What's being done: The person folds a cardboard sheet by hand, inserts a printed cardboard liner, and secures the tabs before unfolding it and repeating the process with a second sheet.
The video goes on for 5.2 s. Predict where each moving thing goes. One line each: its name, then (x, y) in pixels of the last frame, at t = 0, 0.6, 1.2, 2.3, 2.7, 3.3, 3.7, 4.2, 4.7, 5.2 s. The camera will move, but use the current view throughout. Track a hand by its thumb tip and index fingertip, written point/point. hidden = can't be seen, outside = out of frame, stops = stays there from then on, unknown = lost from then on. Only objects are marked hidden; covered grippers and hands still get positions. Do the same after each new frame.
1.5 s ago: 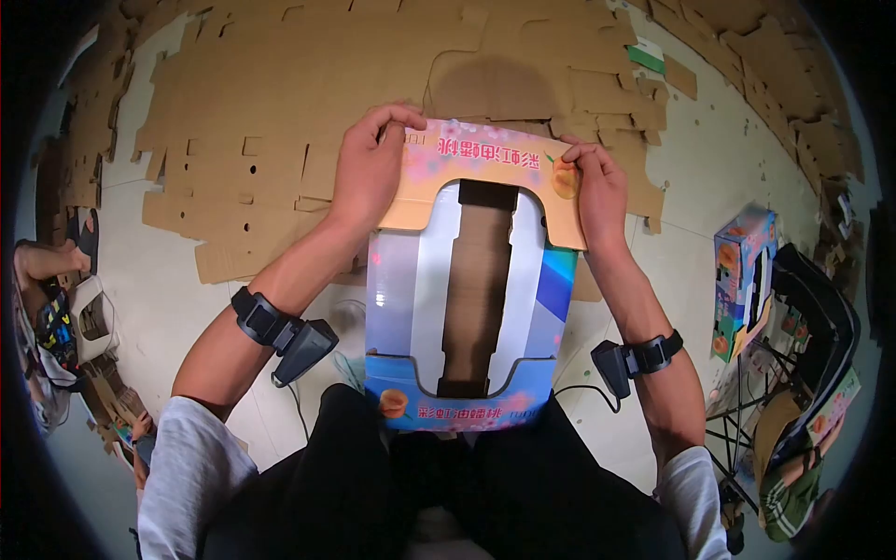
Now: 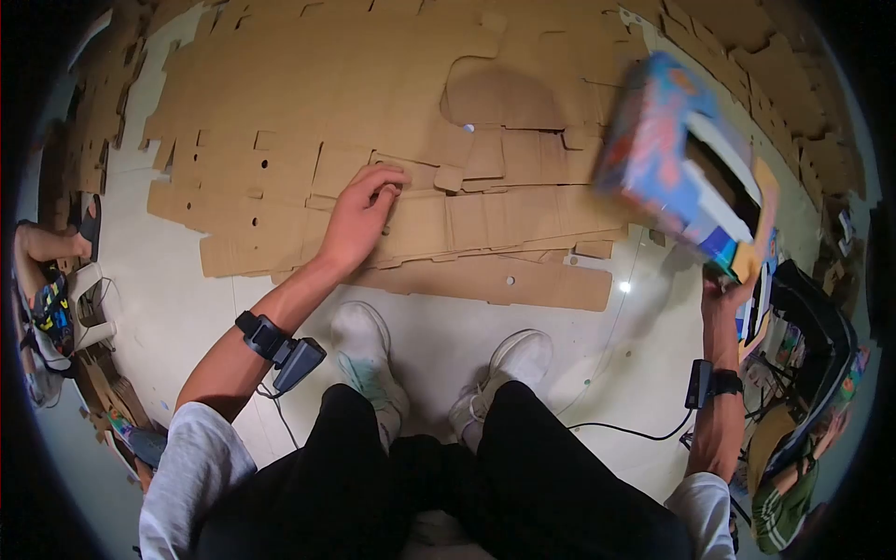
colorful printed peach box: (686, 168) (778, 275) stops
die-cut cardboard box sheet with printed side: (399, 123) (399, 123) (394, 125) (461, 201) (425, 130) (442, 113) (423, 107) (390, 143) (403, 156) (417, 162)
left hand: (392, 188)/(405, 182) (397, 214)/(410, 208) (358, 212)/(360, 177) (416, 353)/(448, 346) (319, 199)/(338, 176) (324, 214)/(343, 186) (331, 238)/(401, 213) (356, 263)/(367, 196) (350, 285)/(393, 237) (346, 276)/(393, 234)
right hand: (755, 262)/(735, 250) (615, 249)/(600, 250) (466, 148)/(460, 160) (660, 153)/(615, 168) (657, 145)/(603, 159) (612, 209)/(626, 197) (512, 229)/(515, 208) (546, 293)/(547, 313) (592, 282)/(582, 247) (608, 333)/(591, 288)

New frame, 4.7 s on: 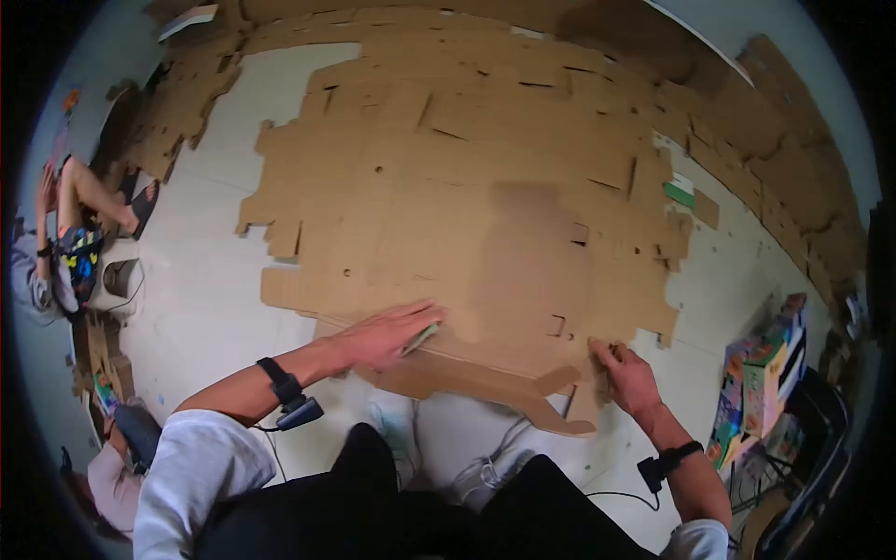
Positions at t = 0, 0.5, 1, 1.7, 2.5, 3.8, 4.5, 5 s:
die-cut cardboard box sheet with printed side: (476, 252) (482, 258) (488, 252) (488, 253) (497, 250) (524, 263) (521, 249) (527, 254)
left hand: (398, 347)/(444, 315) (397, 339)/(446, 313) (417, 351)/(455, 327) (389, 345)/(399, 300) (384, 341)/(402, 283) (443, 365)/(456, 360) (431, 381)/(433, 340) (438, 331)/(412, 285)
right hand: (602, 376)/(598, 346) (611, 422)/(601, 381) (616, 373)/(623, 357) (529, 361)/(533, 347) (549, 342)/(575, 317) (533, 361)/(551, 341) (535, 366)/(555, 336) (564, 383)/(555, 352)

